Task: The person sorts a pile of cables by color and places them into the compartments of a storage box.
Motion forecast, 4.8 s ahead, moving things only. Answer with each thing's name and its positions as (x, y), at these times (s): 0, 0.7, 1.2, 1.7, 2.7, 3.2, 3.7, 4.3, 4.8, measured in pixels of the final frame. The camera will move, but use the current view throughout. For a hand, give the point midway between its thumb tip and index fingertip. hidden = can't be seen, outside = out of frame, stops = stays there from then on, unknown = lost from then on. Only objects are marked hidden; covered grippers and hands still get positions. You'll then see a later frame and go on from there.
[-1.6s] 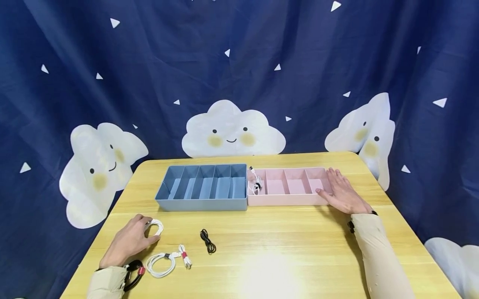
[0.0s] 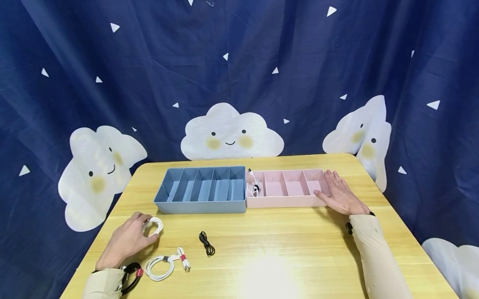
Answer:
coiled white cable: (153, 227) (160, 222) (165, 219) (169, 215) (177, 210) (183, 206) (190, 203) (199, 198) (207, 195)
left hand: (152, 228) (159, 223) (164, 219) (168, 216) (177, 211) (183, 208) (189, 203) (199, 199) (208, 196)

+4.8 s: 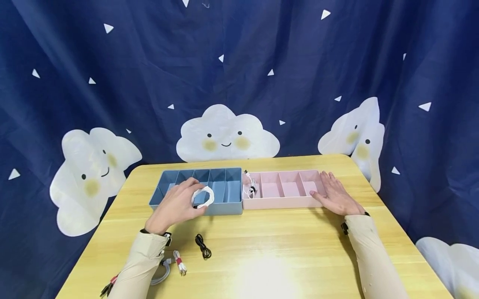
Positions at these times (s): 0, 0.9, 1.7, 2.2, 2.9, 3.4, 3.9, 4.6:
coiled white cable: (203, 198) (220, 195) (231, 194) (236, 193) (244, 190) (250, 187) (256, 184) (264, 184)
left hand: (204, 198) (220, 196) (231, 195) (236, 194) (244, 189) (250, 187) (256, 185) (264, 185)

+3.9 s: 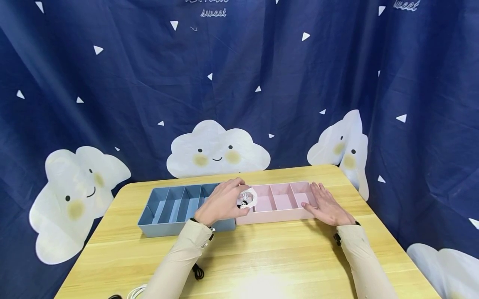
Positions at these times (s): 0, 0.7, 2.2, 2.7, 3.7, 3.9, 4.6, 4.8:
coiled white cable: (248, 199) (256, 198) (264, 198) stops
left hand: (248, 199) (256, 198) (265, 201) stops

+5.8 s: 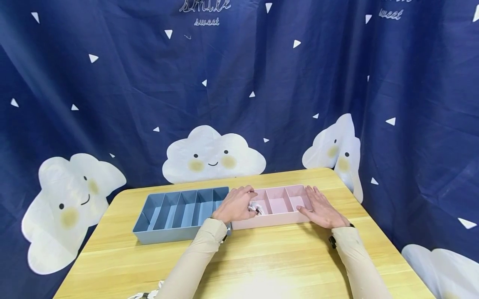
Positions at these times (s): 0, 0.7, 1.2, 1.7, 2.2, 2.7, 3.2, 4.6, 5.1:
left hand: (255, 205) (252, 199) (254, 201) (253, 197) (237, 197) (216, 200) (198, 214) (187, 257) (189, 268)

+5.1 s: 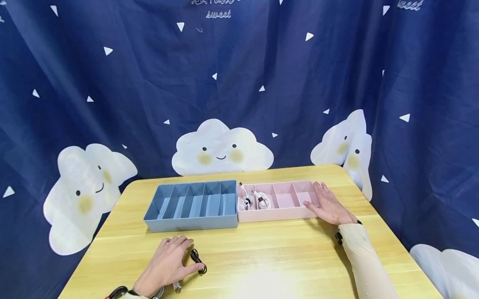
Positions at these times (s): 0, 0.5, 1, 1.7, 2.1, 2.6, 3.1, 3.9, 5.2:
small bundled black cable: (198, 262) (198, 260) (198, 260) (199, 260) (201, 259) (203, 255) (204, 252) (206, 245) (208, 231)
left hand: (196, 256) (199, 262) (198, 265) (198, 261) (199, 261) (201, 257) (202, 253) (204, 246) (206, 231)

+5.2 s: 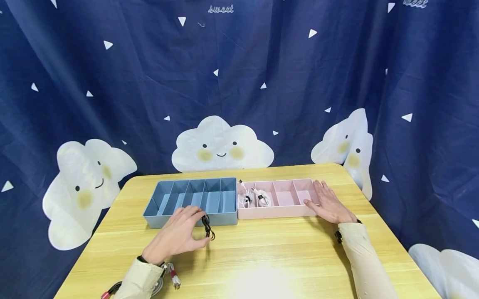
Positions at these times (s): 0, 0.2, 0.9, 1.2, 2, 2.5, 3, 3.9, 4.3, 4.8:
small bundled black cable: (208, 228) (208, 226) (210, 219) (211, 216) (214, 208) (216, 204) (219, 202) (223, 199) stops
left hand: (206, 228) (206, 225) (208, 219) (209, 216) (211, 208) (214, 205) (217, 202) (221, 198) stops

